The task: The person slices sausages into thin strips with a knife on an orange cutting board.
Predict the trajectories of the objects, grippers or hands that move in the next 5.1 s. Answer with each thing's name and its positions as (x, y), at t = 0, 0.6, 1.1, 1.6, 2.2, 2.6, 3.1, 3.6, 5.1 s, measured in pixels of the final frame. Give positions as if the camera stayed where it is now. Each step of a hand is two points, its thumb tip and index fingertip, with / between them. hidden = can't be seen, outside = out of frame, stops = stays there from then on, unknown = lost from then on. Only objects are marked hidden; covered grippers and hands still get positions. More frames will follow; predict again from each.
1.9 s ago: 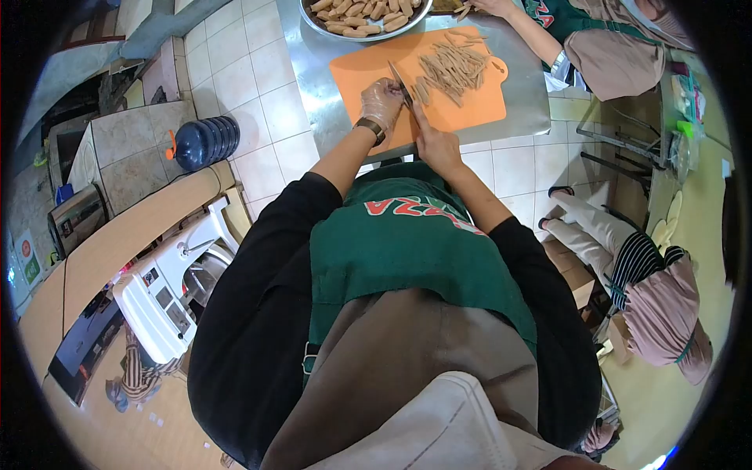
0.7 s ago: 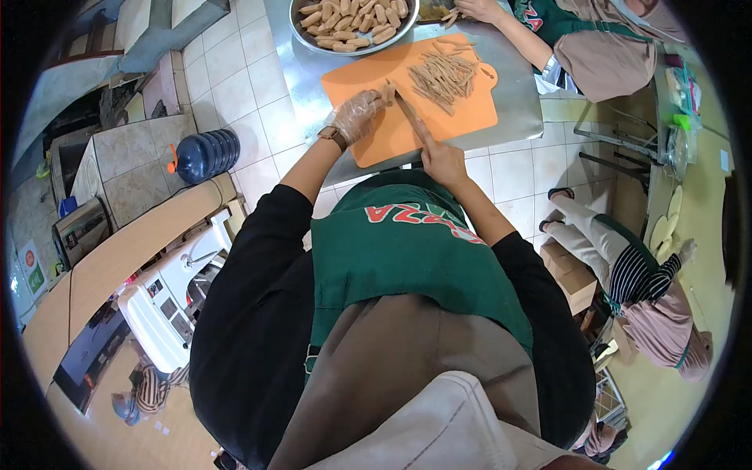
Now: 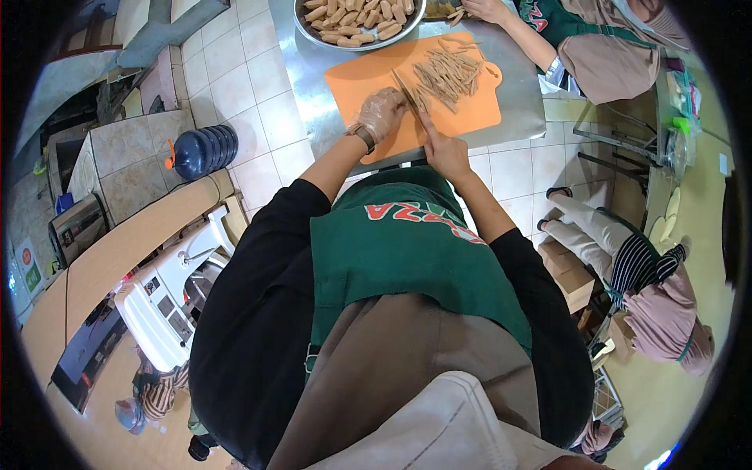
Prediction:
kitchen knife: (410, 98) (405, 95) (411, 101) (403, 95) (410, 98) (396, 88) (428, 126) (417, 109) (410, 101)
pale brown sausage: (404, 102) (401, 103) (401, 103) (399, 101) (402, 101) (399, 100) (398, 108) (396, 116) (407, 111)
left hand: (404, 108)/(401, 107) (401, 100)/(400, 98) (399, 101)/(397, 97) (397, 100)/(396, 97) (400, 100)/(396, 96) (397, 99)/(395, 97) (434, 84)/(439, 76) (397, 390)/(447, 369) (408, 107)/(402, 105)
right hand: (430, 140)/(424, 109) (425, 140)/(420, 106) (429, 146)/(425, 112) (423, 141)/(418, 106) (433, 142)/(428, 109) (421, 132)/(413, 98) (440, 149)/(435, 119) (437, 148)/(432, 119) (427, 145)/(424, 111)

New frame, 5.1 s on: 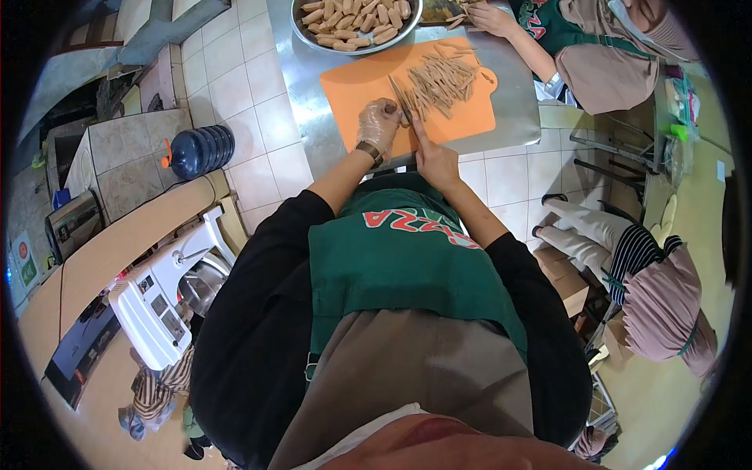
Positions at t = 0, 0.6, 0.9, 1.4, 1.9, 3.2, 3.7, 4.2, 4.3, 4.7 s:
pale brown sausage: hidden hidden hidden hidden hidden hidden (365, 36) (404, 107) stops
left hand: (401, 112)/(396, 110) (399, 116)/(397, 113) (398, 117)/(396, 113) (397, 116)/(395, 114) (398, 117)/(396, 113) (359, 29)/(361, 24) (361, 38)/(361, 29) (405, 105)/(398, 103) stops
right hand: (420, 150)/(418, 116) (418, 152)/(414, 119) (423, 157)/(419, 124) (414, 148)/(410, 116) (422, 154)/(419, 124) (432, 140)/(426, 106) (431, 135)/(430, 103) (420, 140)/(420, 106) (420, 141)/(419, 106) (422, 150)/(423, 114)

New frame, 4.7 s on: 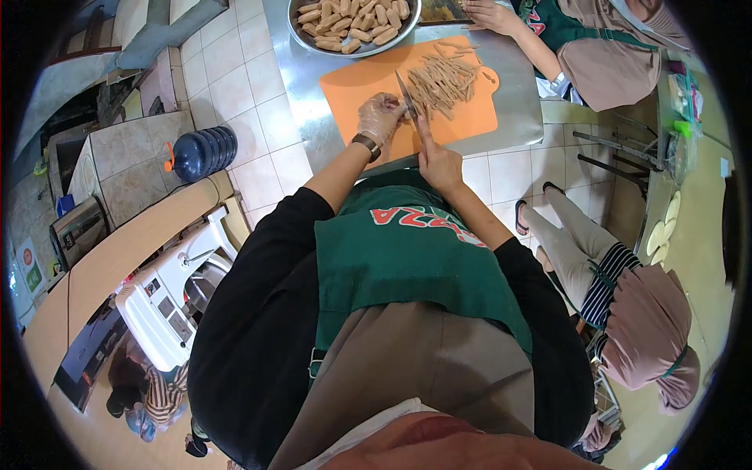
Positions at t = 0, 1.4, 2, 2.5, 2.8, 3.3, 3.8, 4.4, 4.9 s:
kitchen knife: (410, 103) (405, 108) (405, 108) (394, 95) (406, 119) (400, 110) (398, 107) (395, 105) (401, 108)
pale brown sausage: (407, 112) (399, 112) (400, 111) (396, 111) stops
left hand: (408, 107)/(399, 103) (402, 109)/(396, 106) (402, 108)/(396, 104) (402, 106)/(397, 105) (396, 110)/(392, 106) (393, 107)/(387, 99) stops
right hand: (424, 153)/(424, 117) (416, 154)/(419, 119) (418, 157)/(420, 122) (408, 142)/(406, 108) (421, 163)/(421, 129) (413, 158)/(414, 123) (414, 155)/(410, 118) (411, 152)/(409, 117) (415, 155)/(415, 119)

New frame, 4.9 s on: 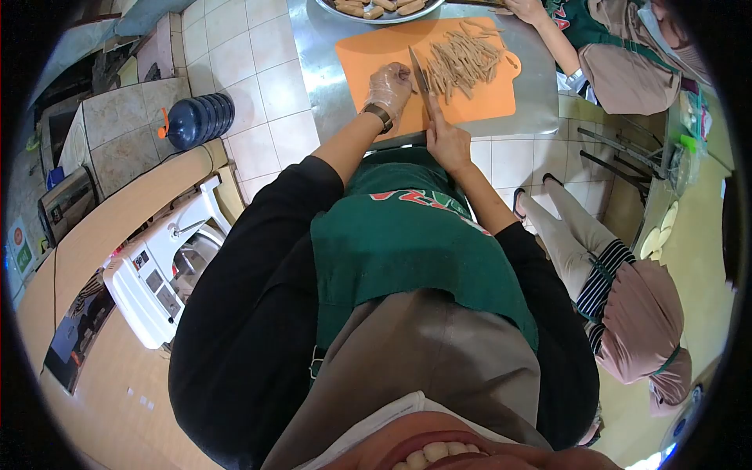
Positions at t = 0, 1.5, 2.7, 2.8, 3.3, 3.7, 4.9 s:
kitchen knife: (422, 81) (416, 92) (419, 83) (421, 83) (439, 114) (447, 122) (434, 105)
left hand: (409, 76)/(405, 71) (424, 72)/(424, 67) (309, 242)/(342, 212) (310, 257)/(348, 235) (347, 271)/(384, 245) (378, 225)/(400, 200) (392, 92)/(390, 87)
right hand: (431, 130)/(436, 93) (425, 123)/(423, 94) (437, 121)/(434, 89) (435, 121)/(436, 89) (446, 149)/(453, 118) (449, 151)/(455, 122) (447, 151)/(449, 119)

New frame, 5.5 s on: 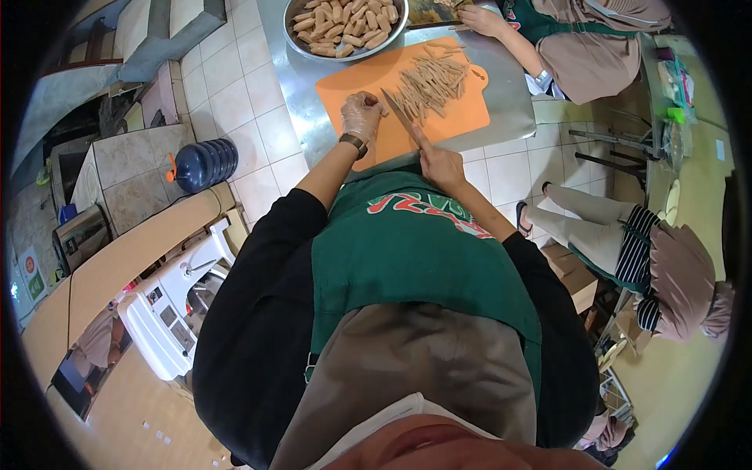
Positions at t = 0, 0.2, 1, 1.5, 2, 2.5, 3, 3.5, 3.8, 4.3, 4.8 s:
kitchen knife: (402, 116) (397, 110) (381, 98) (382, 101) (385, 108) (383, 104) (383, 103) (403, 135) (403, 133) (406, 105) (393, 108)
left hand: (380, 105)/(374, 102) (379, 107)/(375, 104) (380, 106)/(377, 103) (377, 107)/(377, 103) (377, 106)/(378, 102) (379, 106)/(376, 104) (378, 105)/(377, 102) (410, 123)/(415, 108) (399, 118)/(408, 112) (394, 125)/(396, 118) (390, 116)/(390, 113)
right hand: (425, 156)/(418, 122) (419, 153)/(412, 120) (401, 143)/(394, 110) (402, 148)/(398, 115) (406, 154)/(403, 120) (399, 152)/(399, 117) (401, 150)/(397, 116) (411, 162)/(404, 133) (408, 154)/(398, 126) (423, 149)/(421, 115) (411, 154)/(406, 120)

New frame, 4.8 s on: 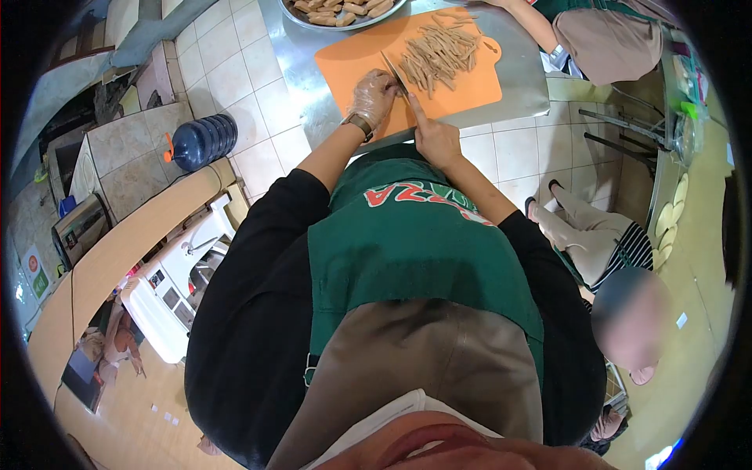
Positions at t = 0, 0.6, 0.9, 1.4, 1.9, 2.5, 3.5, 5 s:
kitchen knife: (398, 80) (397, 80) (395, 76) (396, 82) (404, 94) (396, 86) (405, 73) (400, 82)
left hand: (395, 88)/(395, 85) (394, 87)/(391, 84) (393, 88)/(390, 85) (391, 88)/(390, 84) (392, 90)/(390, 85) (355, 8)/(357, 3) (397, 78)/(387, 70) (393, 79)/(387, 73)

